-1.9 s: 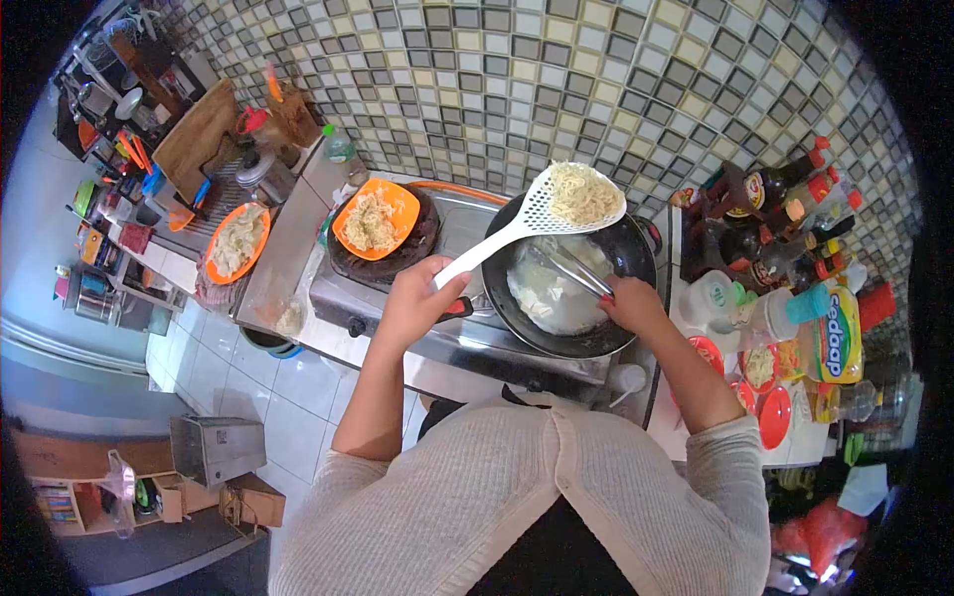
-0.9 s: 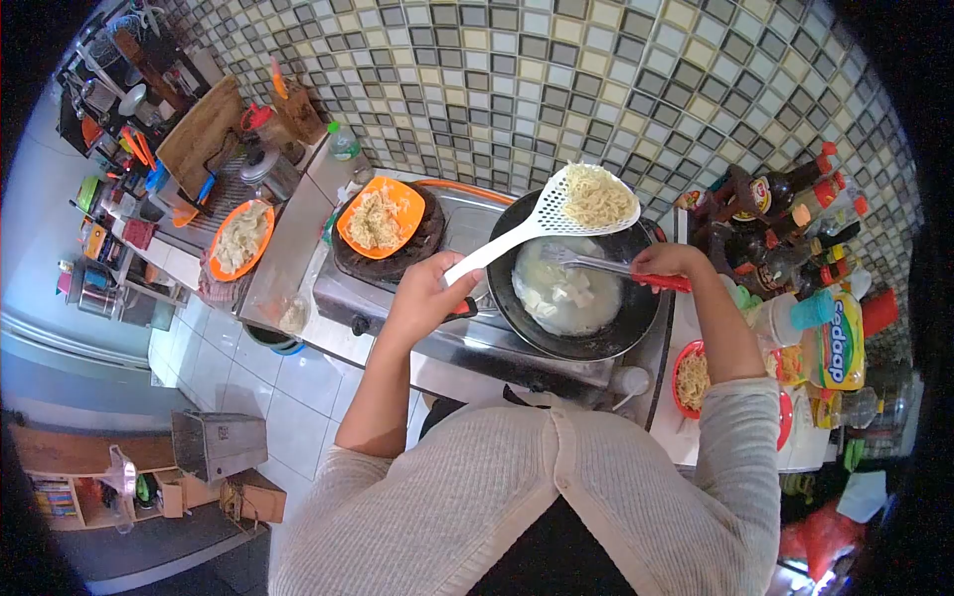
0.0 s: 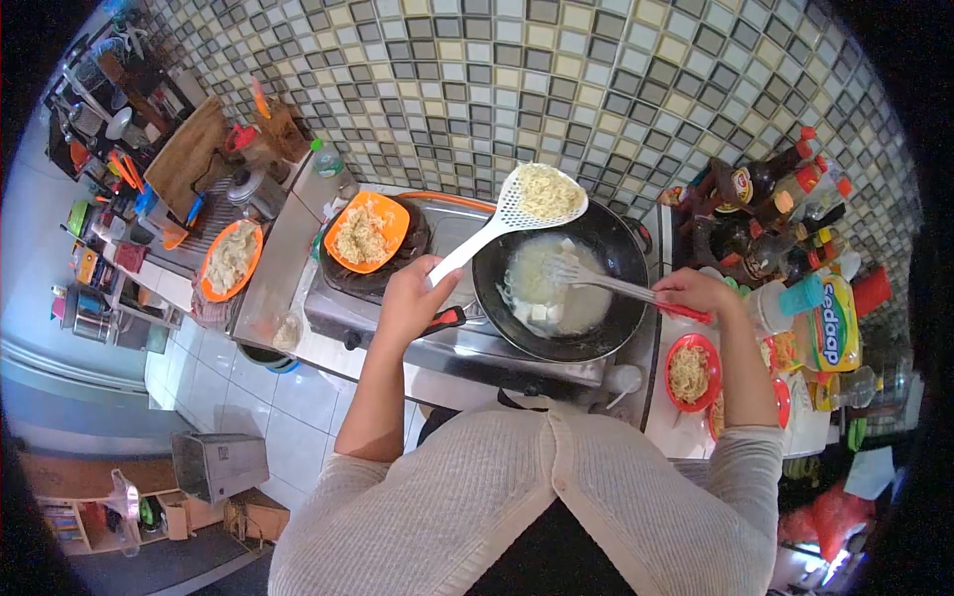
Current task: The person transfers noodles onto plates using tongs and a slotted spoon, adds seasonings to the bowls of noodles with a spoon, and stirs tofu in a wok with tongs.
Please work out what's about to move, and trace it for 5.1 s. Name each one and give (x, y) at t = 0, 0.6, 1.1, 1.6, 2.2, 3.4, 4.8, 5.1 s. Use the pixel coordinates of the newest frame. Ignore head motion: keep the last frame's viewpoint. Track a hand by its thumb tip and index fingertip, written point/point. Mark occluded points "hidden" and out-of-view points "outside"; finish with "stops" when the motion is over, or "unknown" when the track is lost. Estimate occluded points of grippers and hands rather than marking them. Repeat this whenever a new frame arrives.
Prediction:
white slotted spoon: (507, 218) (536, 253) (529, 256) (523, 235) (524, 233) (527, 232) (532, 262) (528, 260)
metal tongs with red handles: (626, 291) (642, 247) (669, 237) (600, 289) (579, 280) (597, 309) (644, 253) (641, 271)
clump of cooked noodles: (547, 192) (583, 229) (573, 234) (567, 210) (574, 206) (578, 205) (578, 240) (576, 233)
left hand: (459, 275)/(448, 270) (478, 304)/(470, 296) (473, 307)/(464, 300) (466, 293)/(458, 291) (468, 291)/(460, 283) (471, 289)/(462, 281) (474, 311)/(468, 303) (472, 312)/(466, 305)
right hand: (658, 299)/(656, 306) (695, 273)/(696, 248) (721, 269)/(721, 251) (627, 310)/(629, 315) (612, 310)/(611, 286) (609, 314)/(618, 326) (696, 293)/(699, 267) (694, 303)/(698, 274)

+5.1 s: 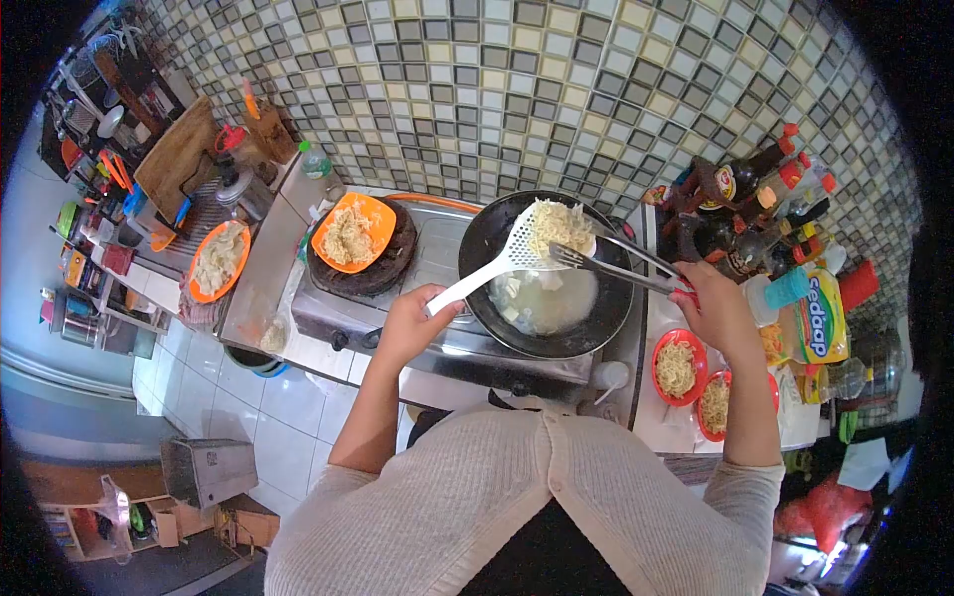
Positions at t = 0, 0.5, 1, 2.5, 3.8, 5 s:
white slotted spoon: (514, 256) (509, 259) (498, 248) (495, 241) (496, 241) (498, 256)
metal tongs with red handles: (626, 265) (666, 264) (628, 279) (628, 255) (565, 292) (655, 294)
clump of cooked noodles: (560, 229) (554, 235) (541, 223) (538, 213) (541, 214) (537, 229)
right hand: (679, 295)/(682, 266) (710, 299)/(711, 280) (654, 288)/(663, 271) (654, 243)/(668, 245) (596, 288)/(594, 293) (695, 298)/(699, 294)

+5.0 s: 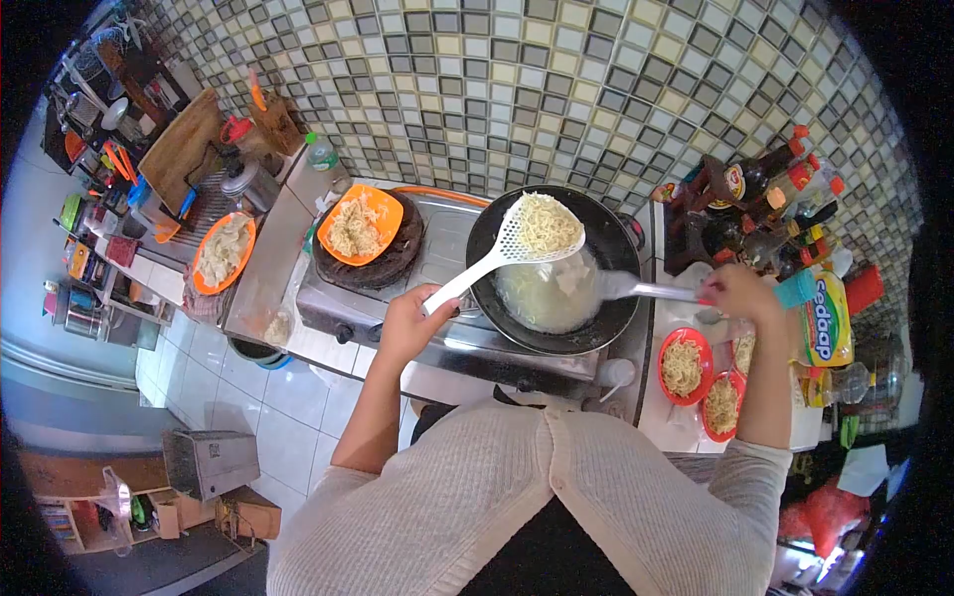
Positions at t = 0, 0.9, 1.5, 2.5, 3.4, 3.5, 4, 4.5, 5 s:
white slotted spoon: (507, 250) (506, 239) (497, 233) (494, 230) (509, 251) (504, 248) (479, 242) (488, 229) (474, 213)
metal tongs with red handles: (663, 292) (563, 285) (614, 307) (589, 277) (640, 246) (652, 249) (622, 319) (569, 319) (545, 287)
clump of cooked noodles: (547, 223) (550, 212) (539, 205) (537, 198) (552, 226) (546, 221) (527, 215) (537, 212) (523, 193)
left hand: (455, 305)/(449, 298) (452, 297)/(447, 293) (445, 291)/(440, 286) (441, 290)/(435, 287) (457, 308)/(450, 300) (451, 306)/(446, 301) (418, 297)/(413, 293) (421, 272)/(419, 266) (406, 256)/(405, 250)
right hand: (704, 297)/(707, 293) (585, 293)/(595, 299) (643, 305)/(651, 312) (608, 285)/(607, 293) (685, 276)/(687, 263) (696, 286)/(693, 281) (653, 321)/(670, 319) (586, 326)/(596, 337) (567, 300)/(580, 303)

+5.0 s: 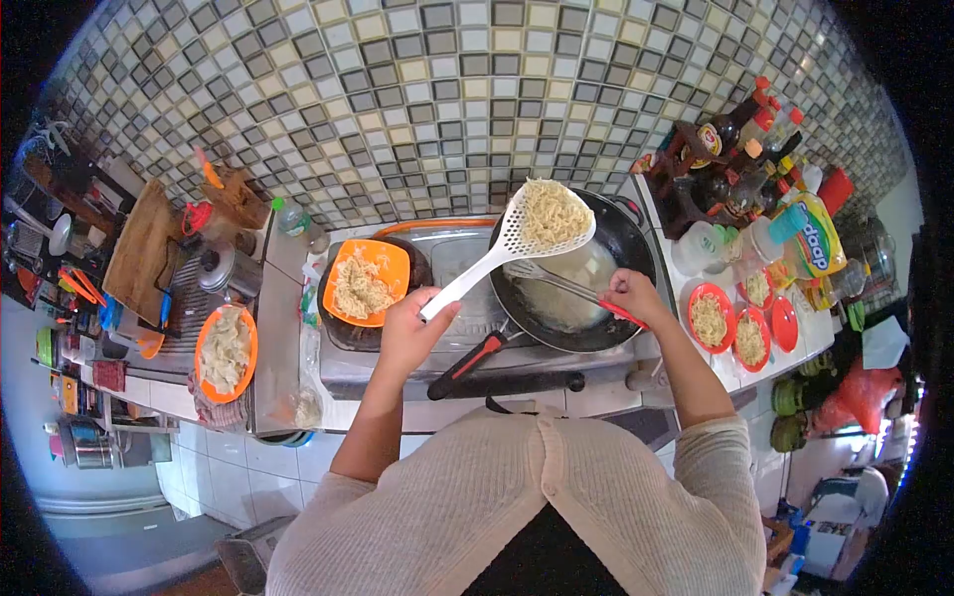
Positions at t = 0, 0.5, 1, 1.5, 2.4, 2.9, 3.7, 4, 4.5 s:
white slotted spoon: (510, 244) (494, 241) (523, 266) (507, 251) (501, 245) (498, 247) (496, 242) stops
metal tongs with red handles: (577, 291) (641, 260) (648, 266) (633, 329) (610, 285) (617, 250) (553, 253) (562, 254) (598, 239)
clump of cooked noodles: (553, 213) (532, 209) (564, 236) (546, 218) (538, 210) (537, 211) (534, 204) stops
left hand: (455, 307)/(449, 302) (450, 308)/(444, 304) (474, 323)/(465, 317) (458, 315)/(451, 309) (456, 312)/(449, 308) stops
right hand: (602, 297)/(614, 296) (670, 288)/(690, 294) (685, 289)/(686, 294) (658, 330)/(663, 345) (644, 313)/(647, 288) (650, 242)/(644, 236) (583, 247)/(585, 241) (596, 250)/(598, 248) (645, 228)/(642, 226)

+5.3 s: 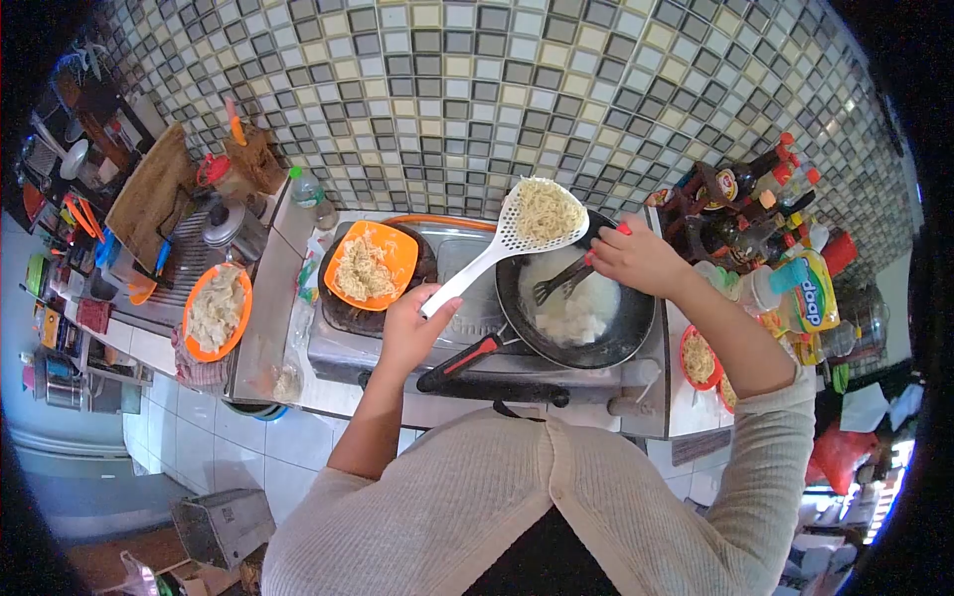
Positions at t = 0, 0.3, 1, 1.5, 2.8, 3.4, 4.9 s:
white slotted spoon: (505, 241) (511, 242) (511, 243) (508, 244) (507, 246) (519, 259) (509, 251)
metal tongs with red handles: (572, 274) (578, 274) (629, 257) (582, 282) (616, 270) (672, 231) (605, 318)
clump of cooked noodles: (547, 210) (553, 212) (554, 215) (550, 215) (550, 218) (562, 233) (549, 223)
right hand: (612, 268)/(599, 257) (610, 266)/(606, 261) (682, 263)/(674, 252) (616, 273)/(616, 271) (668, 258)/(669, 261) (732, 257)/(726, 229) (643, 335)/(639, 338)

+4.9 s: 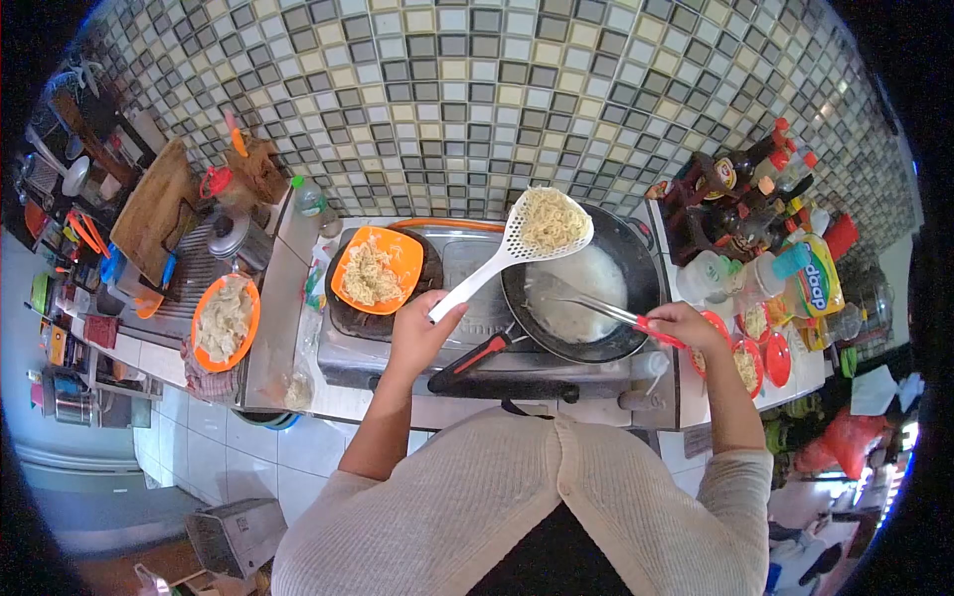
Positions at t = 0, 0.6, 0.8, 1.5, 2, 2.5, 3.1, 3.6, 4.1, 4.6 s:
white slotted spoon: (513, 249) (524, 258) (520, 257) (510, 249) (506, 247) (523, 258) (546, 262) (586, 257) (632, 284) (693, 338)
metal tongs with red handles: (611, 311) (642, 257) (654, 249) (607, 289) (613, 283) (637, 266) (654, 290) (664, 306) (690, 343) (740, 382)
clump of cooked noodles: (552, 219) (558, 232) (558, 228) (548, 217) (545, 216) (557, 231) (586, 232) (618, 228) (650, 248) (702, 296)
left hand: (462, 309)/(455, 305) (475, 314)/(469, 307) (472, 314)/(466, 308) (462, 309)/(455, 304) (458, 308)/(453, 302) (475, 313)/(469, 307) (492, 325)/(482, 318) (533, 322)/(528, 318) (607, 365)/(610, 360) (689, 411)/(684, 400)
right hand: (650, 326)/(646, 330) (696, 301)/(703, 277) (702, 299)/(709, 277) (639, 309)/(645, 319) (637, 298)/(634, 306) (681, 317)/(686, 305) (677, 350)/(692, 332) (675, 373)/(684, 366) (711, 388)/(701, 397) (756, 417)/(744, 426)

